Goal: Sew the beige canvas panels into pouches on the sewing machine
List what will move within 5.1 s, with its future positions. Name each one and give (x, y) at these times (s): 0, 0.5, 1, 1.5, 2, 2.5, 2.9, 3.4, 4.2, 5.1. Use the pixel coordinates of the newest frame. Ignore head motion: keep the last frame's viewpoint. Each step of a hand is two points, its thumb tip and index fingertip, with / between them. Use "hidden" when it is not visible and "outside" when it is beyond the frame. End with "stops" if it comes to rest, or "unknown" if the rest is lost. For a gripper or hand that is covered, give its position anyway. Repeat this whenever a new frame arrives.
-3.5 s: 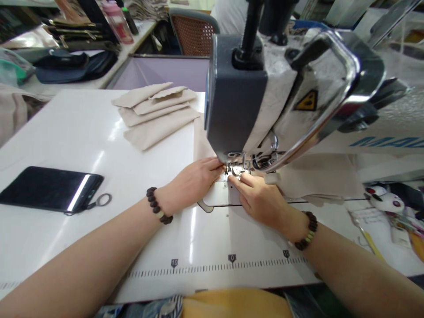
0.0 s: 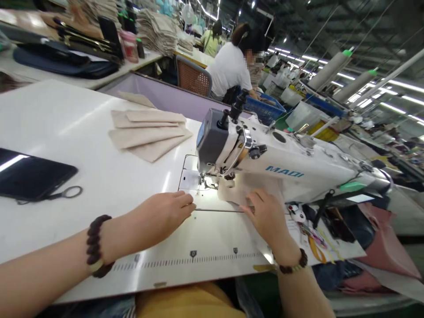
beige canvas panel: (248, 190) (248, 189) (246, 190) (245, 224) (239, 239) (176, 229) (161, 219) (163, 219) (166, 219) (160, 219)
right hand: (242, 205)/(247, 202) (247, 203)/(240, 196) (256, 193)/(251, 197) (250, 263)/(242, 268) (245, 300)/(238, 301) outside/(202, 258) (199, 241)/(189, 240) (199, 224)/(198, 210) (195, 218)/(195, 217) (198, 219)/(193, 222)

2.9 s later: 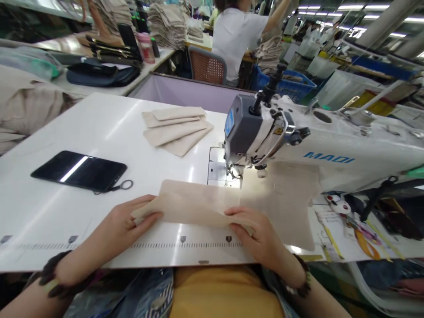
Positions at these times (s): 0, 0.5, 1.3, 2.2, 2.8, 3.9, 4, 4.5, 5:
left hand: (159, 211)/(163, 211) (162, 213)/(169, 200) (162, 206)/(169, 198) (165, 206)/(167, 198) (163, 209)/(166, 199) (168, 207)/(178, 196) (170, 208)/(186, 199) (203, 213)/(199, 188) (182, 219)/(183, 198)
right hand: (234, 226)/(224, 225) (232, 211)/(229, 198) (228, 205)/(226, 205) (230, 206)/(225, 208) (230, 205)/(225, 209) (230, 208)/(219, 200) (225, 209)/(216, 203) (207, 219)/(204, 199) (207, 219)/(205, 197)

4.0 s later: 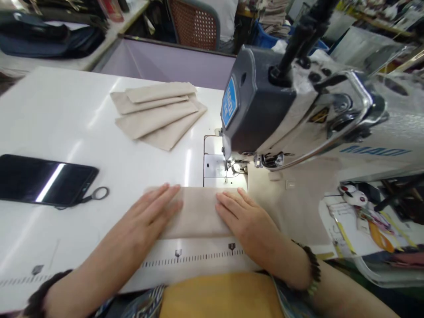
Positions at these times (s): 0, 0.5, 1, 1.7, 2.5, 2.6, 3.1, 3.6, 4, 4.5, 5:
beige canvas panel: (197, 212) (197, 212) (191, 213) (212, 167) (214, 164) (214, 164) (213, 163) (212, 155) (211, 146) (209, 142) (208, 142)
left hand: (158, 221)/(178, 205) (200, 219)/(194, 189) (174, 233)/(173, 207) (221, 180)/(220, 170) (224, 175)/(221, 168) (224, 175)/(221, 168) (224, 173)/(220, 168) (224, 187)/(222, 188) (225, 176)/(222, 178) (223, 170)/(223, 172) (223, 170)/(223, 172)
right hand: (226, 215)/(215, 207) (205, 226)/(201, 201) (205, 226)/(202, 200) (237, 191)/(229, 187) (240, 186)/(231, 183) (241, 186)/(231, 183) (242, 186)/(231, 182) (239, 192)/(232, 191) (240, 183)/(229, 175) stops

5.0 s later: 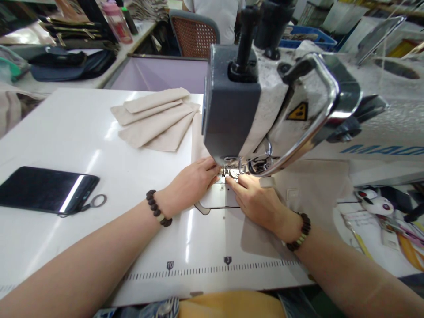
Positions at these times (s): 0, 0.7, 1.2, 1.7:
beige canvas panel: (203, 148) (186, 194) (184, 194) (186, 180)
left hand: (220, 176)/(220, 178) (221, 219)/(219, 208) (220, 213)/(220, 220) (217, 194)/(224, 198)
right hand: (238, 187)/(227, 178) (239, 203)/(232, 202) (236, 212)/(240, 218) (236, 200)/(230, 198)

